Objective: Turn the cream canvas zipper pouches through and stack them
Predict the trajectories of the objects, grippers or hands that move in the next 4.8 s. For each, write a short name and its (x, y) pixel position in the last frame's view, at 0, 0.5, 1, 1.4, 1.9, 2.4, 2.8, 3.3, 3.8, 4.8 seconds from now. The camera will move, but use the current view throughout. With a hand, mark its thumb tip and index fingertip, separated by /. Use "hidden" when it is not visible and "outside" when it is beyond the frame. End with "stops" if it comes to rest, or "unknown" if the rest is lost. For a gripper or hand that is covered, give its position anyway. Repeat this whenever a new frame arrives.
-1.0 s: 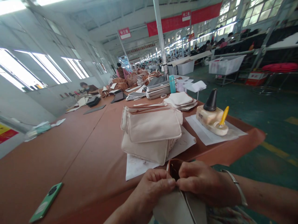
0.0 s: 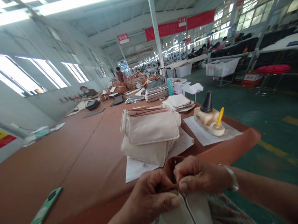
cream zipper pouch with brown lining: (184, 207) (158, 119) (147, 80) (179, 98) stops
cream zipper pouch with brown lining: (153, 126) (153, 126) (153, 126) (155, 129) (156, 152) outside (163, 221) (171, 209) (171, 206) (181, 200)
right hand: (184, 190)/(189, 195) (170, 194)/(155, 161) (170, 74)/(170, 75) (175, 96)/(173, 98) (155, 119)/(153, 117) (149, 199)/(132, 191) (156, 203)/(160, 194) (168, 183)/(170, 188) (172, 180)/(177, 186) (174, 173)/(180, 180)

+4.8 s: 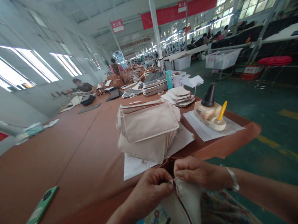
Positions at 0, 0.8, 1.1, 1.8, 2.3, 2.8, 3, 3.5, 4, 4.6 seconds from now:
cream zipper pouch with brown lining: (183, 202) (182, 207) (182, 209) (189, 216) (185, 215) (177, 219) (185, 216) outside outside (172, 220)
left hand: (176, 186)/(174, 190) (176, 188)/(174, 194) (176, 203)/(177, 200) (180, 201)/(177, 208) (180, 200)/(174, 208) (170, 196)/(171, 210) (177, 205)/(171, 207) (172, 217)/(154, 219) outside (174, 202)/(166, 196)
right hand: (176, 177)/(182, 183) (179, 185)/(176, 185) (184, 194)/(178, 199) (182, 188)/(193, 199) (180, 183)/(185, 195) (181, 203)/(185, 202) (179, 199)/(184, 197) (185, 222)/(167, 192) unknown

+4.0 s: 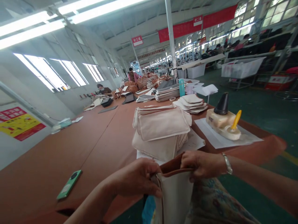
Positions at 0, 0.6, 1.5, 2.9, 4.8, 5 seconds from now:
cream zipper pouch with brown lining: (173, 194) (181, 194) (191, 187) (194, 190) (192, 191) (192, 193)
left hand: (165, 204)/(164, 190) (184, 180)/(177, 179) (178, 166)/(176, 176) (176, 167)/(179, 172) (184, 176)/(186, 176) (189, 171)/(184, 176)

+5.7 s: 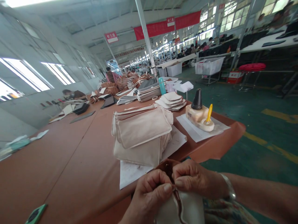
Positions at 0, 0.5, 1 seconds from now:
left hand: (169, 185)/(166, 192) (169, 202)/(164, 190) (166, 187)/(167, 192)
right hand: (177, 184)/(184, 190) (177, 181)/(180, 184) (176, 179)/(180, 182)

